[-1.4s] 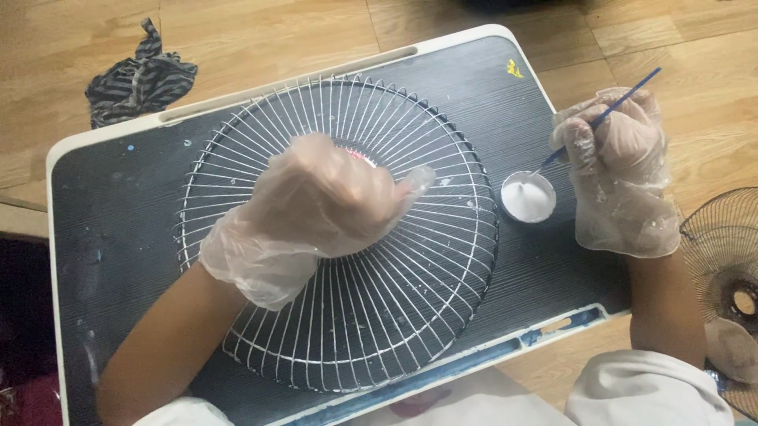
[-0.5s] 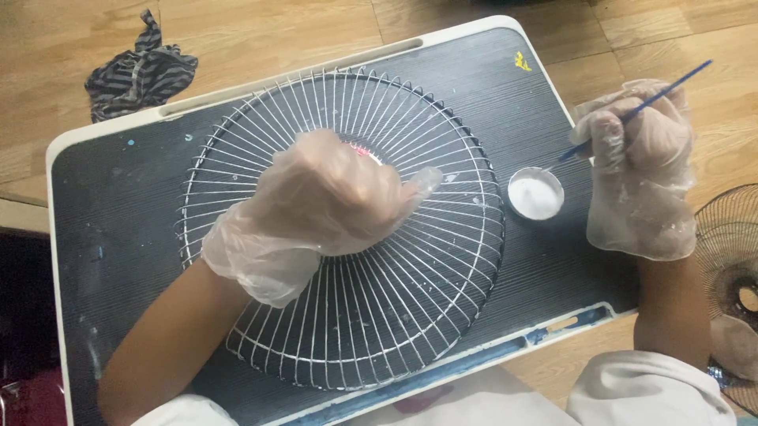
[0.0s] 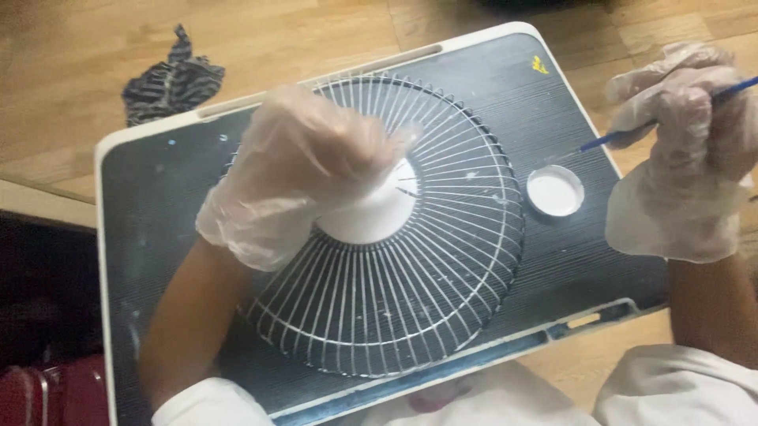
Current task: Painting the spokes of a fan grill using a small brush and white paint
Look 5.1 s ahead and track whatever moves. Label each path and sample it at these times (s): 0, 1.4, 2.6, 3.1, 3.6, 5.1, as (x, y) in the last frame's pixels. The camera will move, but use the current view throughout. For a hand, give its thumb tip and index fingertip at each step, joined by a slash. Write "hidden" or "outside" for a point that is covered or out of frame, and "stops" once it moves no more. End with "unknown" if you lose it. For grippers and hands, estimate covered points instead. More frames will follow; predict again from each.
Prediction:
small blue paintbrush: (663, 120) (565, 173) (585, 156) (580, 241) (529, 411) outside
left hand: (395, 132)/(395, 126) (368, 199)/(386, 93) (438, 201)/(422, 115) (488, 298)/(479, 137) (464, 271)/(486, 145) (493, 221)/(477, 111)
right hand: (669, 97)/(651, 106) (541, 189)/(554, 152) (549, 183)/(540, 156) (553, 277)/(528, 210) (507, 379)/(510, 395) (462, 411)/(465, 419)

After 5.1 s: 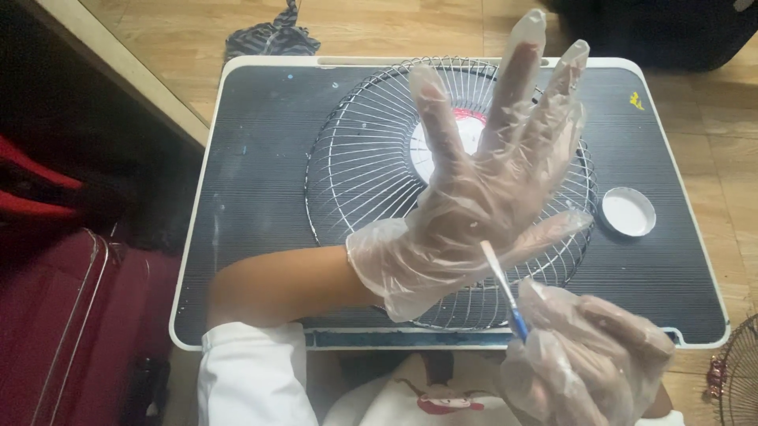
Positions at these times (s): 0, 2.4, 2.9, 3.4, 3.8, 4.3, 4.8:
small blue paintbrush: (531, 343) (561, 351) (666, 205) (643, 200) (634, 210) (668, 175) (640, 231)
left hand: (577, 190)/(600, 83) (580, 181)/(585, 59) (477, 125)/(457, 77) (381, 135)/(439, 58) (456, 78)/(448, 10) (463, 77)/(464, 40) (465, 82)/(456, 19)
right hand: (519, 332)/(526, 331) (642, 330)/(611, 300) (597, 183)/(601, 163) (590, 201)/(600, 176) (590, 208)/(569, 187) (634, 185)/(625, 169) (586, 221)/(576, 198)

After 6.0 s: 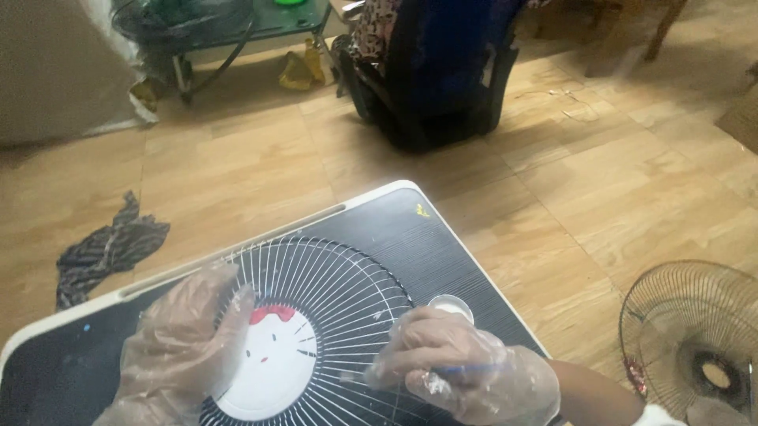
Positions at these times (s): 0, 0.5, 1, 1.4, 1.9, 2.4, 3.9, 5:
small blue paintbrush: (432, 372) (426, 381) (418, 387) (416, 405) (427, 347) (420, 381) (427, 370) (410, 369)
left hand: (240, 296)/(226, 257) (232, 296)/(197, 261) (236, 304)/(207, 264) (234, 302)/(209, 266) (227, 303)/(207, 269) (232, 300)/(212, 265) (243, 306)/(218, 271) (249, 315)/(215, 269)
right hand: (411, 382)/(376, 380) (412, 404)/(385, 407) (396, 396)/(381, 413) (390, 416)/(383, 414) (413, 353)/(402, 364) (393, 397)/(390, 390) (407, 375)/(388, 381) (379, 385)/(376, 370)

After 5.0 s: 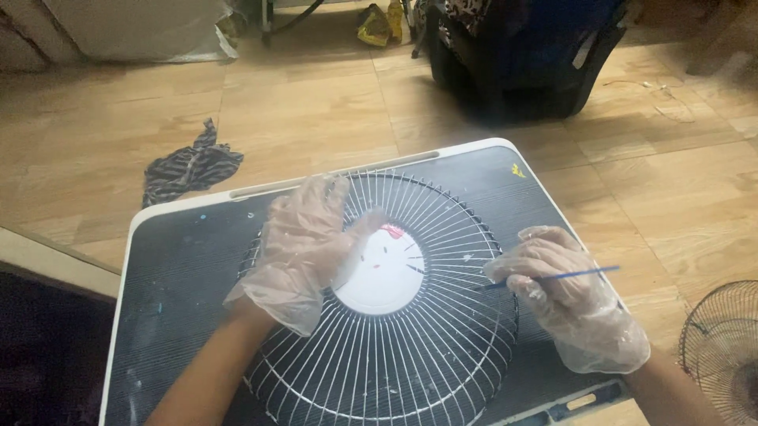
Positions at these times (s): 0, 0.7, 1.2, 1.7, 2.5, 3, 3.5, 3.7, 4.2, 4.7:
small blue paintbrush: (535, 280) (533, 283) (541, 234) (568, 232) (578, 237) (592, 239) (599, 240) (579, 242) (581, 249) (575, 248)
right hand: (508, 285)/(494, 281) (512, 291)/(493, 297) (535, 224)/(527, 260) (562, 231)/(540, 253) (554, 242)/(536, 254) (552, 245)/(544, 261) (560, 242)/(547, 261) (542, 251)/(536, 262) (537, 256)/(531, 263) (535, 251)/(521, 254)

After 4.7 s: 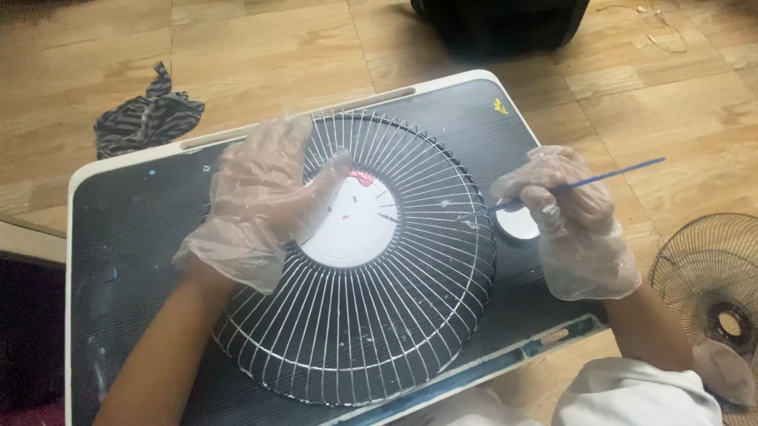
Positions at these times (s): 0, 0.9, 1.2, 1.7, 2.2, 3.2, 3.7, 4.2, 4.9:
small blue paintbrush: (561, 189) (532, 268) (569, 253) (509, 274) (571, 256) (494, 249) (497, 253) (499, 251) (501, 270)
right hand: (519, 194)/(504, 198) (496, 261)/(477, 247) (526, 245)/(500, 244) (482, 266)/(459, 248) (549, 266)/(522, 289) (469, 245)/(453, 227) (479, 255)/(455, 244) (469, 259)/(447, 232) (468, 276)/(444, 250)

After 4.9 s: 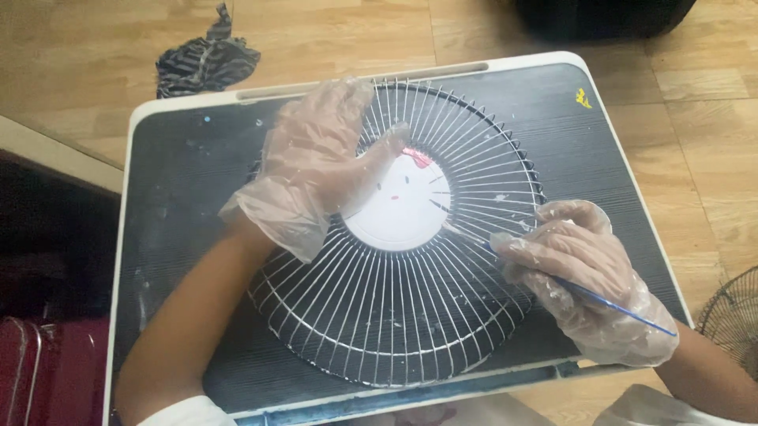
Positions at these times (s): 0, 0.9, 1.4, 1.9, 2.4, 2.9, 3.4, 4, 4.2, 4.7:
small blue paintbrush: (558, 280) (548, 302) (543, 322) (535, 331) (537, 312) (578, 291) (550, 283) (541, 309) (531, 335) (549, 333)
right hand: (518, 280)/(495, 248) (512, 295)/(487, 265) (510, 295)/(489, 273) (500, 299)/(485, 278) (511, 282)/(484, 270) (536, 275)/(517, 251) (522, 266)/(505, 242) (509, 285)/(491, 264) (506, 312)/(489, 287) (518, 307)/(506, 286)

